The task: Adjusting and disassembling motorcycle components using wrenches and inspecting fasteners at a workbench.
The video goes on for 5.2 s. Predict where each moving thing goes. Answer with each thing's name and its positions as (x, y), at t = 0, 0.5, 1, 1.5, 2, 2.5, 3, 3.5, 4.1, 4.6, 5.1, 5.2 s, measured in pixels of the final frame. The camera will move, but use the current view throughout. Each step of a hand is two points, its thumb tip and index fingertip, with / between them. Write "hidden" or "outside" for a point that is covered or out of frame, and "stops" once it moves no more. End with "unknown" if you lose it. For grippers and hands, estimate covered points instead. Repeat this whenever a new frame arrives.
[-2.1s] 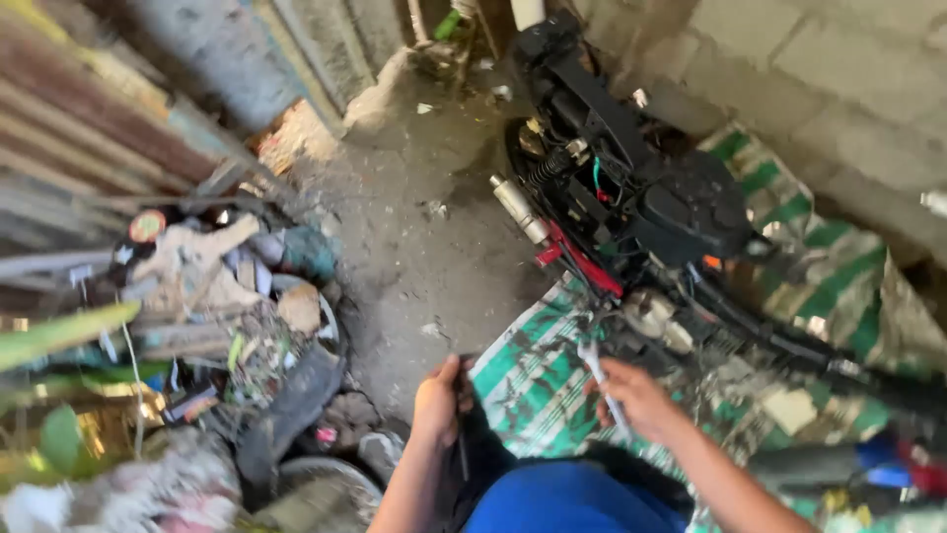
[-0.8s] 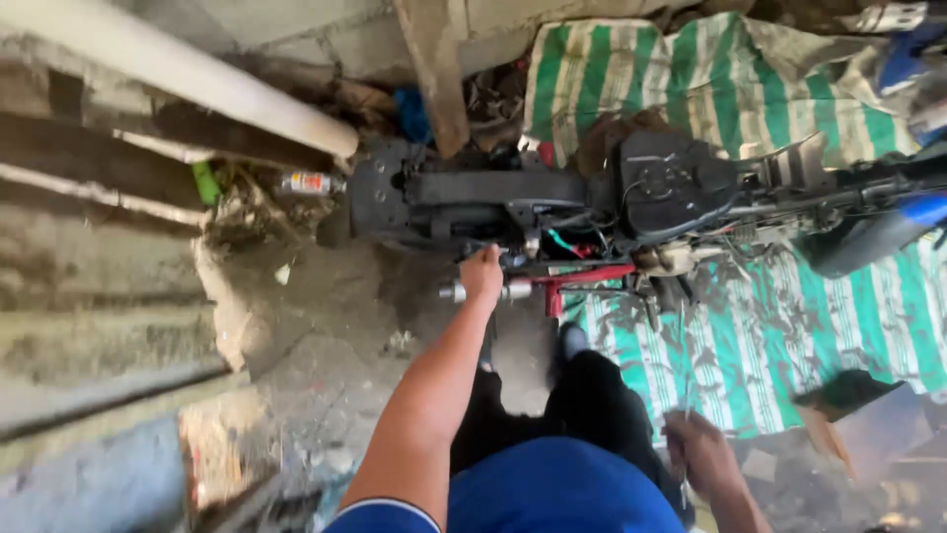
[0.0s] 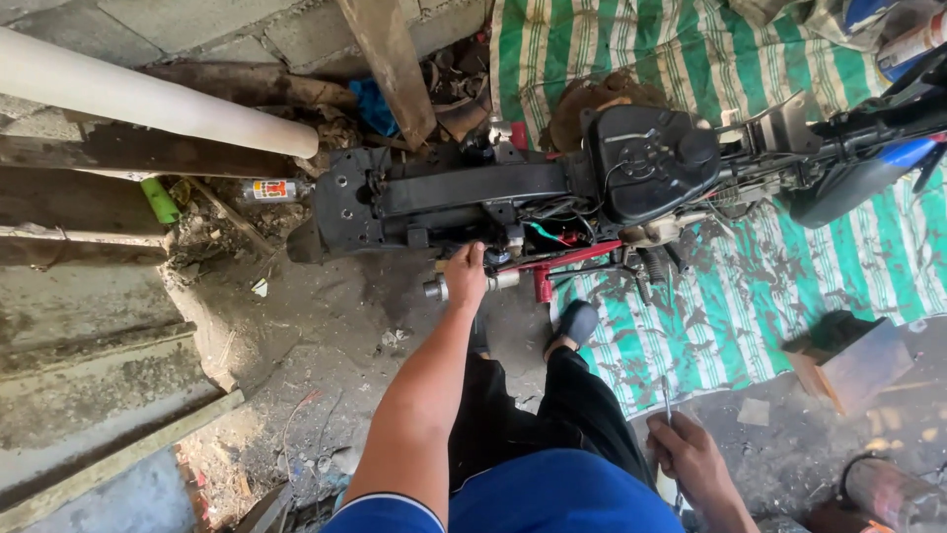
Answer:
silver combination wrench: (669, 426) (658, 426) (656, 422) (651, 403) (550, 276) (540, 267) stops
black L-shaped hex key: (479, 303) (480, 303) (479, 306) (476, 303) (477, 301) (478, 299) (471, 292) (471, 288) (474, 290) (481, 293) (475, 294) (470, 277)
left hand: (479, 242)/(486, 257) (477, 239)/(485, 267) (482, 241)/(480, 271) (479, 241)/(475, 269) (479, 263)/(479, 257) (485, 257)/(488, 260) (479, 247)/(476, 257) (478, 242)/(477, 255) (473, 233)/(483, 261) (476, 233)/(481, 252) (489, 265)/(482, 256) (479, 239)/(477, 252)
right hand: (653, 421)/(654, 445) (644, 422)/(642, 437) (638, 413)/(642, 439) (628, 389)/(634, 422) (533, 277)/(528, 242) (516, 258)/(518, 238) (509, 262)/(509, 238) (520, 267)/(517, 239) stops

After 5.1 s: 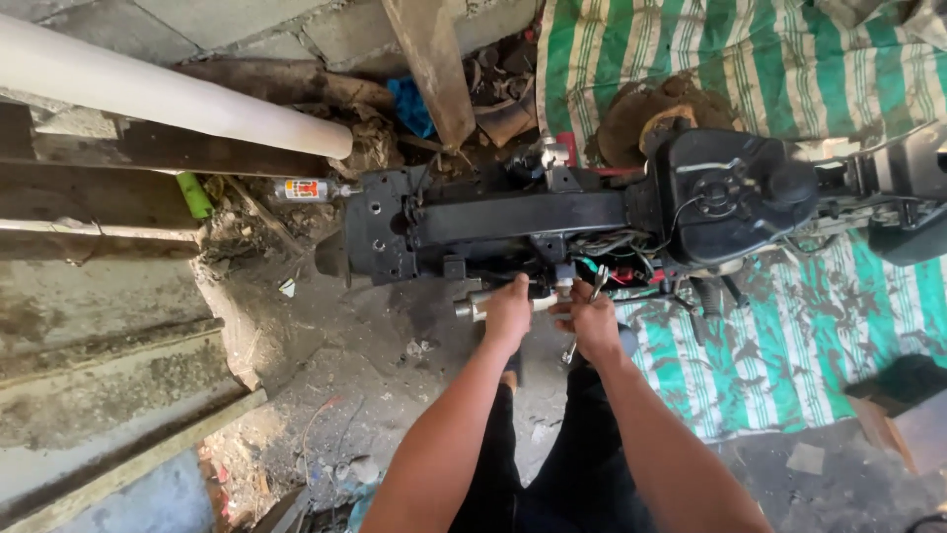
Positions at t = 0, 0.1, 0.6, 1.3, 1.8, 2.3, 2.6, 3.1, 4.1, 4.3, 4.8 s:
silver combination wrench: (586, 314) (586, 316) (589, 312) (592, 313) (588, 313) (589, 316) (586, 315) (581, 389) (512, 471) (499, 519) outside
black L-shaped hex key: (518, 338) (515, 321) (517, 321) (518, 322) (517, 341) (520, 304) (508, 314) (509, 404) (491, 430) (458, 480) (408, 366)
left hand: (536, 306)/(528, 295) (528, 280)/(524, 292) (529, 278)/(525, 295) (530, 280)/(526, 291) (524, 272)/(531, 293) (546, 280)/(541, 278) (523, 292)/(523, 296) (505, 330)/(509, 345) (486, 375)/(503, 416) (484, 410)/(472, 448) (390, 354)/(371, 341)
right hand: (571, 311)/(570, 279) (573, 313)/(567, 279) (577, 313)/(567, 279) (577, 311)/(570, 279) (575, 314)/(570, 280) (575, 313)/(570, 279) (572, 313)/(563, 284) (558, 359)/(548, 371) (497, 458)/(494, 447) (478, 503)/(485, 498) outside

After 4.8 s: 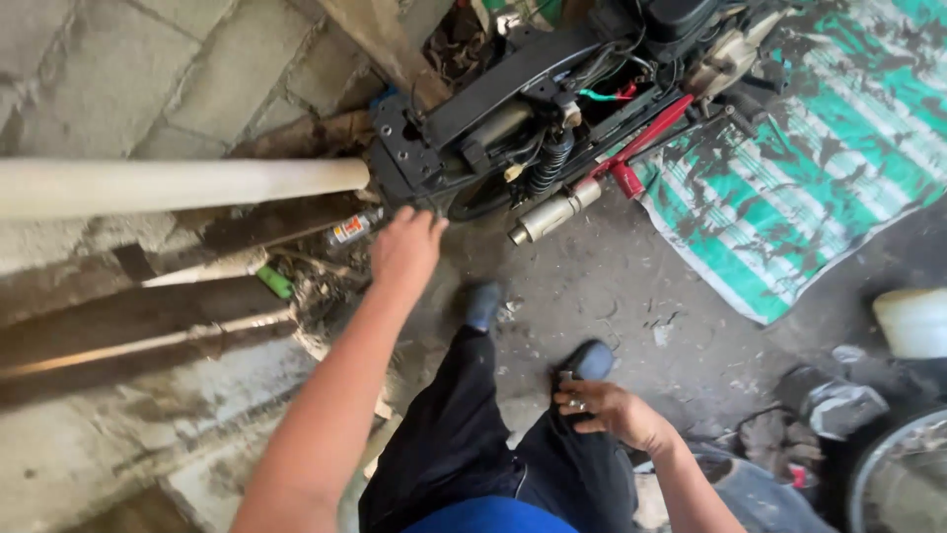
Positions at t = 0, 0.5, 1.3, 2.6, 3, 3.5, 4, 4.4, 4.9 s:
silver combination wrench: (574, 400) (506, 288) (516, 223) (517, 213) (519, 209) (517, 216) (511, 224) (508, 231) (522, 232)
black L-shaped hex key: (467, 232) (374, 153) (397, 157) (411, 154) (416, 154) (416, 157) (409, 161) (409, 165) (409, 169)
left hand: (446, 226)/(429, 230) (427, 159)/(399, 160) (427, 149)/(403, 165) (437, 151)/(413, 165) (439, 153)/(415, 167) (439, 157)/(415, 168) (434, 160)/(411, 171) (431, 164)/(409, 174) (431, 167)/(408, 178)
right hand: (586, 406)/(561, 387) (497, 299)/(504, 287) (510, 229)/(505, 227) (505, 221)/(504, 216) (519, 201)/(515, 219) (507, 204)/(522, 228) (495, 225)/(497, 232) (494, 241)/(495, 241) (513, 239)/(509, 244)

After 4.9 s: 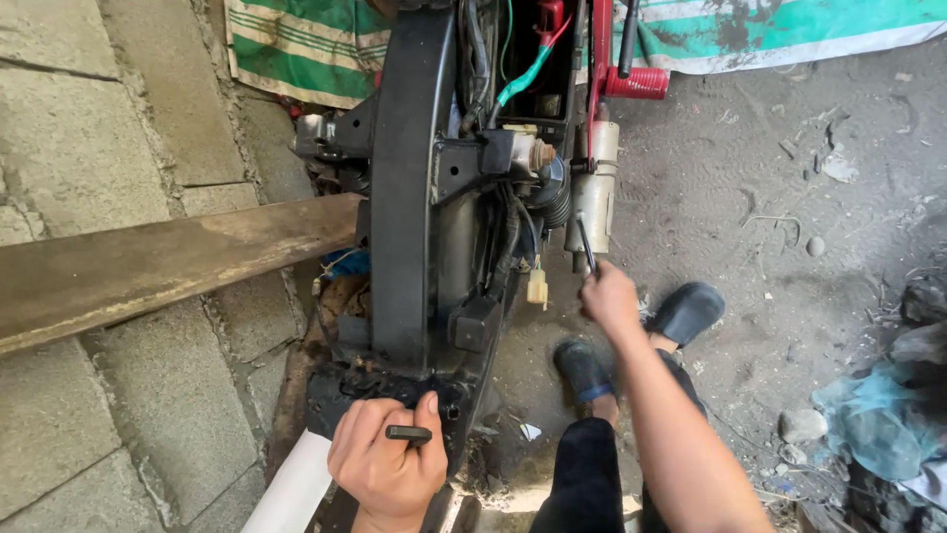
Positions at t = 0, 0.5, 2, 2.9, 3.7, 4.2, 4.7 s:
silver combination wrench: (589, 255) (589, 226) (587, 269) (584, 219) (565, 247) (587, 236) (579, 241)
black L-shaped hex key: (408, 434) (416, 431) (380, 428) stops
left hand: (431, 397)/(420, 438) (437, 395)/(427, 434) (407, 393)/(396, 437) (411, 385)/(400, 435) stops
right hand: (591, 274)/(590, 281) (613, 237)/(601, 245) (574, 296)/(570, 292) (605, 225)/(607, 232) (563, 256)/(566, 262) (591, 253)/(590, 250) (575, 240)/(575, 250)

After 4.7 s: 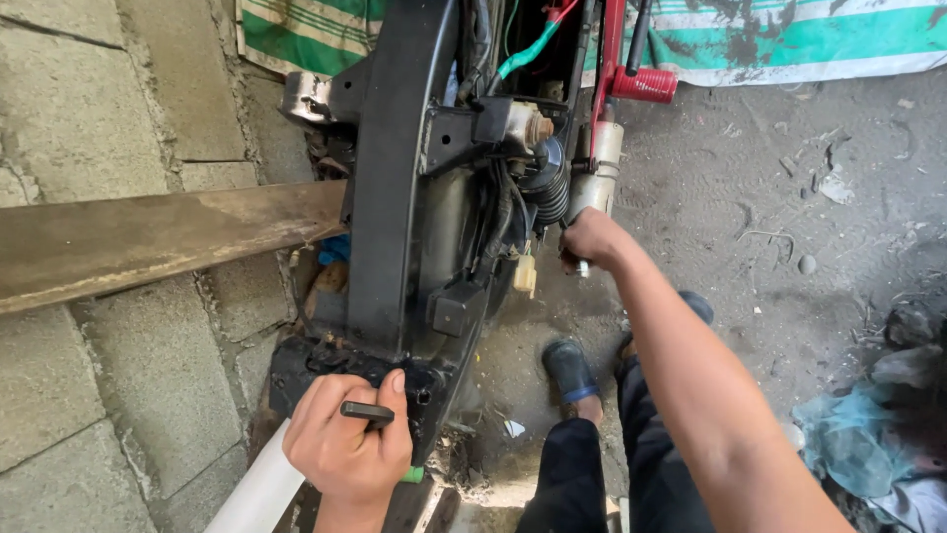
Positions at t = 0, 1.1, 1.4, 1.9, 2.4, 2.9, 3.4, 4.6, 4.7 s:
silver combination wrench: (573, 244) (580, 212) (581, 213) (574, 258) (560, 261) (556, 253) stops
black L-shaped hex key: (367, 413) (354, 425) (351, 427) (353, 420) (356, 418) stops
right hand: (570, 243)/(569, 253) (561, 211)/(564, 220) (560, 212)/(557, 217) (572, 265)/(559, 254) (559, 254)/(552, 243) (555, 276)/(547, 271) (568, 271)/(563, 260) (546, 270)/(554, 278) (553, 274)/(554, 277)

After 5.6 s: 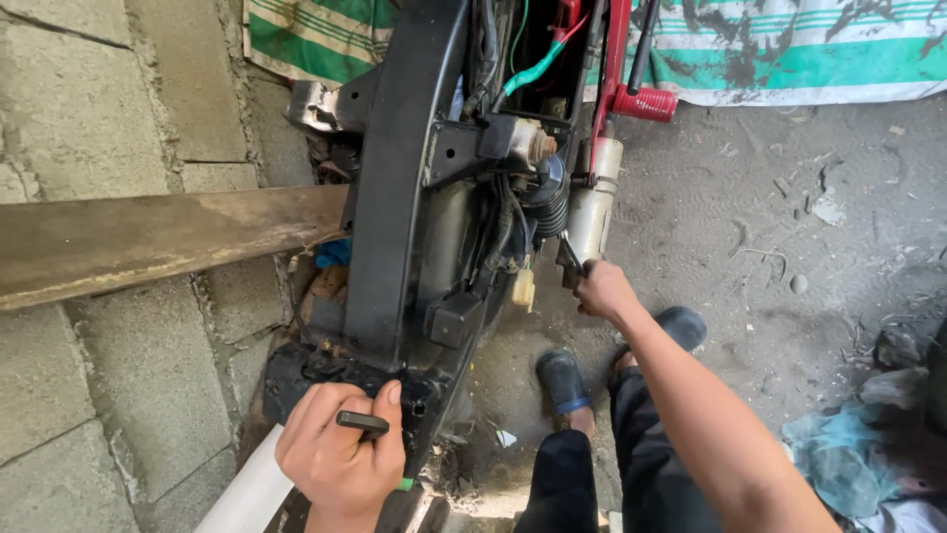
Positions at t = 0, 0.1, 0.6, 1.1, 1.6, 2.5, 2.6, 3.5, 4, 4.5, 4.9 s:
silver combination wrench: (574, 259) (577, 258) (561, 255) (555, 261) (568, 260) (590, 246) (592, 240) (568, 261) (589, 250) (563, 255) (561, 269)
right hand: (586, 283)/(578, 289) (587, 276)/(580, 282) (560, 271)/(559, 283) (553, 282)/(546, 280) (565, 283)/(565, 278) (580, 247)/(578, 248) (584, 241)/(574, 247) (562, 287)/(557, 288) (599, 263)/(591, 276) (564, 244)/(564, 259) (559, 296)/(554, 298)

